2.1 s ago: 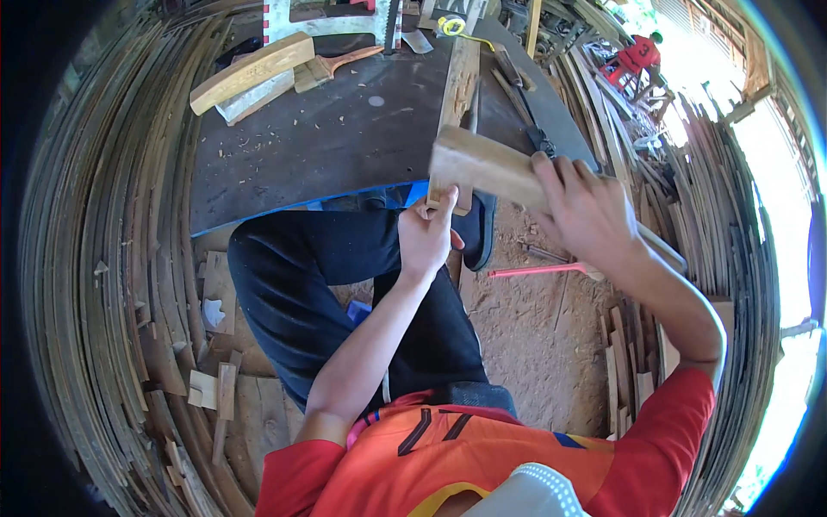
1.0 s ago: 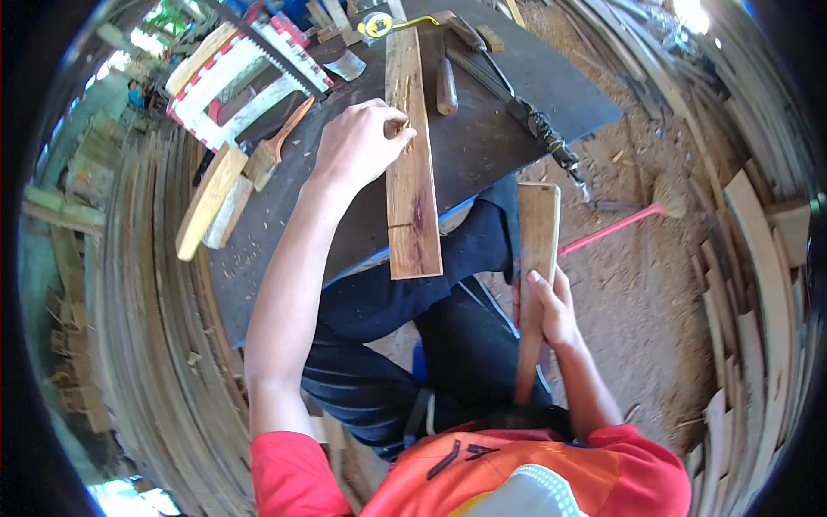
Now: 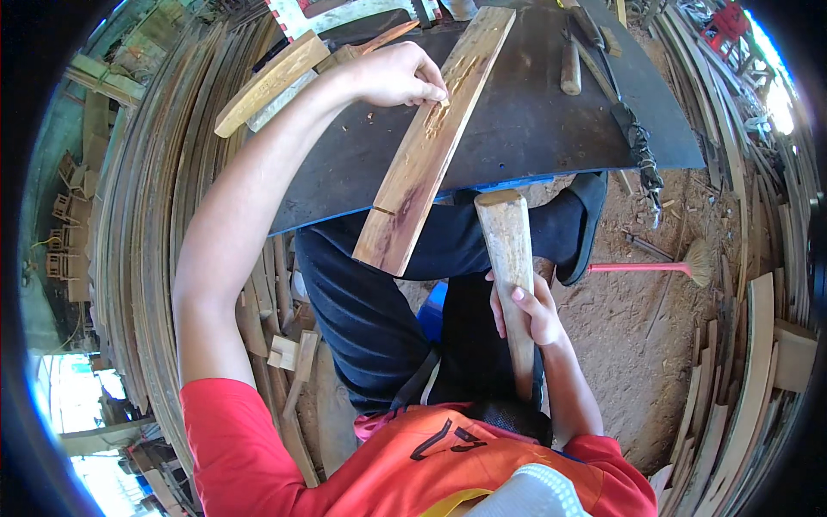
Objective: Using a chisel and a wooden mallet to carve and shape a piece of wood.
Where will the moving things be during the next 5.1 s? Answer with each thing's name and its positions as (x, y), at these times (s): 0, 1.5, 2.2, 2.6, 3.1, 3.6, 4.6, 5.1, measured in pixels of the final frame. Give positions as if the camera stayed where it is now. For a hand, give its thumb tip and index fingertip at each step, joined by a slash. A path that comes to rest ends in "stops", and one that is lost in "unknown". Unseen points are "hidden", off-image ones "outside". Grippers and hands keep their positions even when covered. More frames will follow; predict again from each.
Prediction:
wooden mallet: (514, 284) (502, 275) (484, 282) (485, 271) (495, 273) (498, 264) (520, 283) (409, 276)
carved wooden plank: (433, 136) (434, 138) (449, 151) (438, 122) stops
wooden-handled chisel: (570, 62) (570, 62) (570, 62) (570, 62) (570, 62) (570, 62) (186, 292) (175, 268)
left hand: (445, 97)/(438, 96) (443, 81)/(433, 93) (467, 96)/(461, 89) (447, 56)/(432, 50) (160, 214)/(145, 208) (543, 48)/(597, 51) (151, 323)/(160, 304) (141, 297)/(150, 274)
right hand: (515, 288)/(491, 279) (513, 252)/(477, 267) (483, 255)/(454, 274) (485, 254)/(455, 272) (498, 256)/(464, 276) (503, 250)/(469, 267) (515, 291)/(496, 286) (403, 310)/(413, 271)

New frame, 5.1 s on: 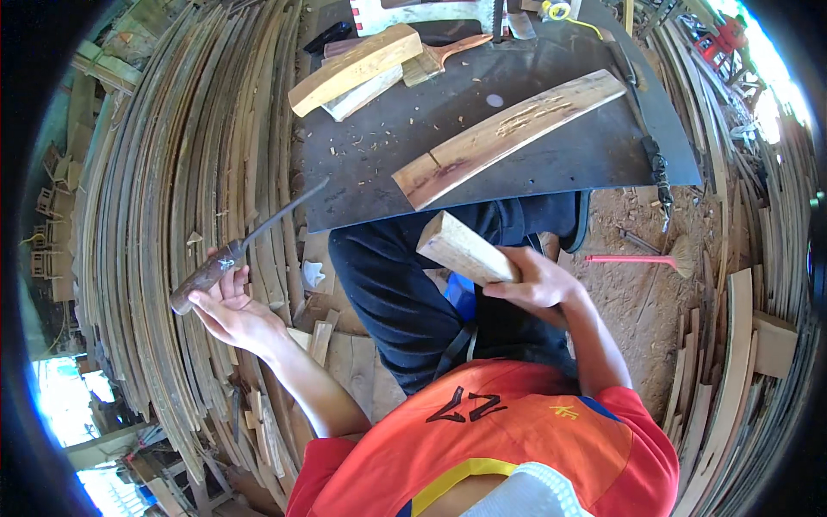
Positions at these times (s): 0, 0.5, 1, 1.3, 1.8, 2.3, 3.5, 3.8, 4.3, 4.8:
wooden mallet: (488, 262) (632, 155) (611, 146) (608, 144) (608, 144) (606, 144) (737, 167) (730, 235) (669, 253) (683, 281)
wooden-handled chisel: (229, 258) (348, 147) (432, 102) (470, 112) (482, 93) (505, 84) (585, 75) (596, 128) (586, 170) (574, 182)
left hand: (190, 294)/(193, 267) (284, 156)/(291, 135) (383, 95)/(369, 74) (443, 77)/(442, 85) (461, 49)/(454, 66) (508, 68)/(493, 68) (613, 86)/(581, 83) (613, 136)/(597, 114) (618, 165)/(602, 166) (599, 167)/(580, 174)
right hand: (491, 292)/(486, 259) (632, 126)/(614, 134) (620, 105)/(592, 111) (615, 105)/(589, 113) (614, 106)/(590, 114) (611, 107)/(588, 115) (719, 155)/(706, 135) (692, 246)/(693, 212) (654, 280)/(660, 258) (671, 300)/(664, 256)

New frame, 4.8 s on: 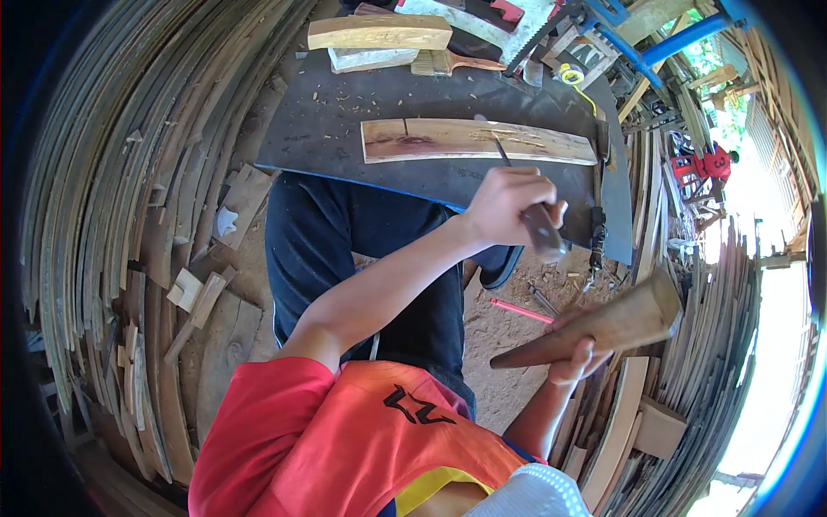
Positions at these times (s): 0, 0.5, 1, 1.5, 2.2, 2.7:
wooden mallet: (601, 330) (581, 192) (537, 114) (548, 129) (543, 108) (540, 105)
wooden-handled chisel: (530, 209) (519, 94) (501, 131) (509, 110) (474, 104) (474, 104)
left hand: (555, 207)/(535, 206) (519, 111)/(508, 89) (466, 124)/(467, 118) (481, 127)/(478, 115) (479, 87)/(454, 76) (342, 13)/outside
right hand: (587, 342)/(586, 305) (574, 165)/(584, 165) (524, 117)/(545, 115) (523, 109)/(533, 95) (515, 99)/(527, 81) (516, 97)/(535, 87)

